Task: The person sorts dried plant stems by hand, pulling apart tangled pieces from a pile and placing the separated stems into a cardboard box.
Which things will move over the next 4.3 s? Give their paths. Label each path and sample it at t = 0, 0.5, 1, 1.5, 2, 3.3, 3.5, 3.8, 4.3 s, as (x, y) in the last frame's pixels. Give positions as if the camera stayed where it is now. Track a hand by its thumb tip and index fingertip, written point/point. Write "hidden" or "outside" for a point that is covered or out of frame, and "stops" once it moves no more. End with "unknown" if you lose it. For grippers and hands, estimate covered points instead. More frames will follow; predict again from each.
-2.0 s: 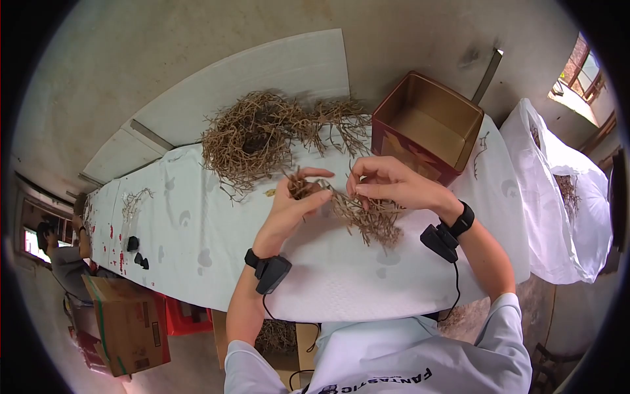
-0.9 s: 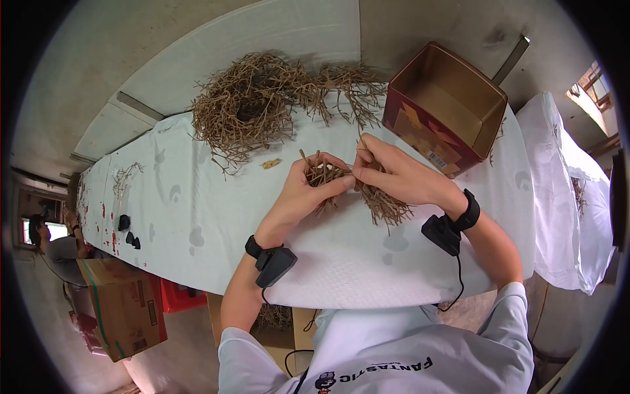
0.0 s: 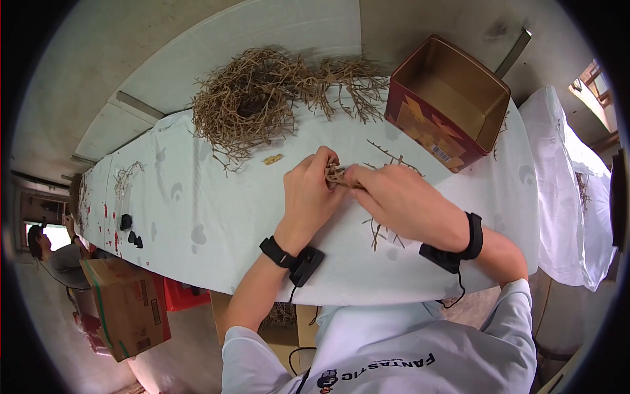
compact bundle of dried stems: (333, 174) (236, 146) (317, 173) (312, 172) (306, 167) (231, 207) (266, 183) (310, 169) (314, 181)
tangled branching dried stems: (384, 202) (382, 221) (375, 192) (378, 191) (378, 182) (450, 150) (448, 158) (421, 204) (389, 164)
left hand: (340, 172)/(335, 167) (246, 127)/(255, 140) (353, 176)/(338, 184) (346, 173)/(317, 178) (343, 164)/(315, 173) (256, 202)/(243, 205) (301, 174)/(286, 173) (336, 159)/(328, 168) (351, 189)/(325, 188)
right hand: (363, 193)/(366, 187) (352, 204)/(353, 199) (356, 150)/(351, 154) (357, 171)/(361, 165) (359, 161)/(369, 157) (420, 100)/(421, 123) (422, 86)/(430, 130) (421, 91)/(435, 137) (410, 95)/(415, 123)

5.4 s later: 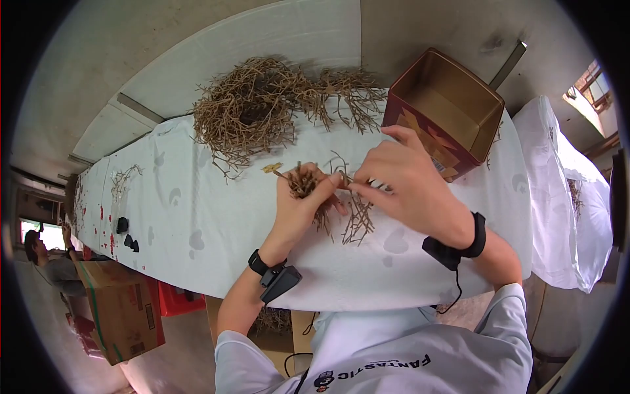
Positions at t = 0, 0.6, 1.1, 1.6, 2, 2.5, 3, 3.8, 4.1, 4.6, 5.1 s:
tangled branching dried stems: (358, 204) (364, 212) (350, 194) (354, 200) (350, 205) (341, 221) (348, 213) (358, 207) (366, 207) (354, 197) (356, 201)
left hand: (335, 176)/(326, 187) (330, 191)/(317, 194) (327, 186)/(305, 191) (335, 184)/(311, 188) (331, 184)/(307, 187) (351, 197)/(324, 191) (337, 195)/(315, 191) (336, 191)/(316, 191) (336, 187)/(314, 185) (334, 187)/(311, 185) (342, 188)/(315, 182)
right hand: (361, 193)/(367, 181) (366, 189)/(364, 182) (369, 174)/(372, 167) (364, 171)/(360, 165) (369, 177)/(342, 171) (359, 200)/(339, 185) (355, 187)/(349, 182) (358, 185)/(354, 184) (362, 181)/(355, 176) (358, 179)/(357, 173) (367, 177)/(365, 171)

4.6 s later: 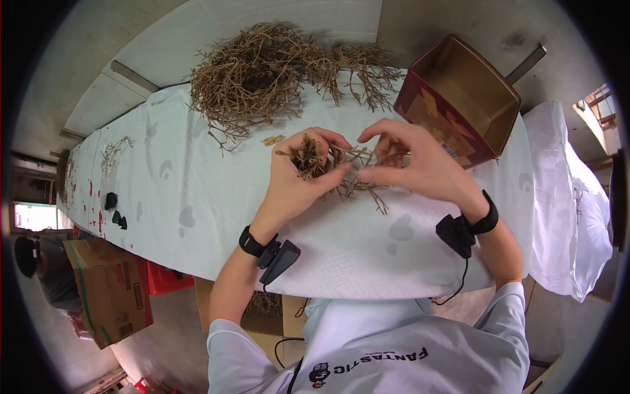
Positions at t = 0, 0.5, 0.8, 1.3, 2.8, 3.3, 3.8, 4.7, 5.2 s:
compact bundle of dried stems: (309, 159) (312, 158) (320, 165) (303, 165) (301, 157) (337, 181) (289, 154) (334, 184) (325, 181)
tangled branching dried stems: (366, 177) (368, 182) (381, 183) (386, 166) (424, 183) (407, 158) (402, 166) (394, 169) (365, 180)
left hand: (344, 165)/(319, 160) (354, 167)/(324, 158) (356, 184)/(335, 172) (338, 171)/(323, 167) (321, 131)/(315, 154) (364, 172)/(367, 187) (323, 146)/(318, 154) (343, 183)/(337, 179) (326, 170)/(328, 167)
right hand: (372, 158)/(370, 151) (383, 157)/(380, 150) (391, 167)/(391, 161) (403, 167)/(405, 164) (450, 177)/(439, 181) (396, 127)/(396, 136) (389, 127)/(390, 142) (381, 136)/(384, 149) (347, 194)/(352, 198)

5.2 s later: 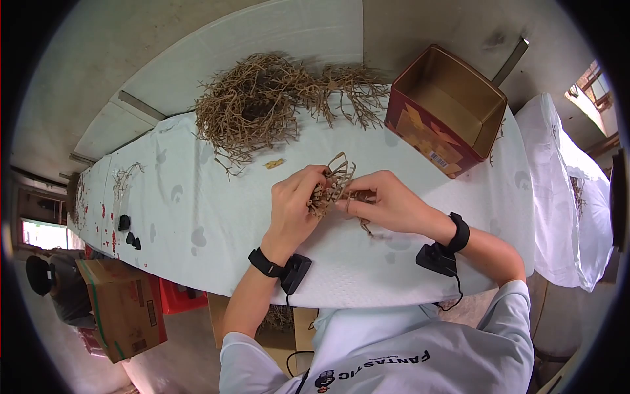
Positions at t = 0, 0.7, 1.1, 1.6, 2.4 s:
compact bundle of dried stems: (321, 198) (325, 197) (313, 195) (240, 160) (300, 183)
tangled branching dried stems: (356, 195) (361, 188) (362, 193) (368, 198) (393, 172)
left hand: (322, 188)/(323, 185) (330, 188)/(327, 175) (316, 185)/(317, 173) (250, 145)/(247, 144) (326, 174)/(314, 175)
right hand: (339, 209)/(346, 212) (345, 193)/(352, 193) (346, 192)/(347, 192) (350, 212)/(342, 214) (396, 117)/(334, 149)

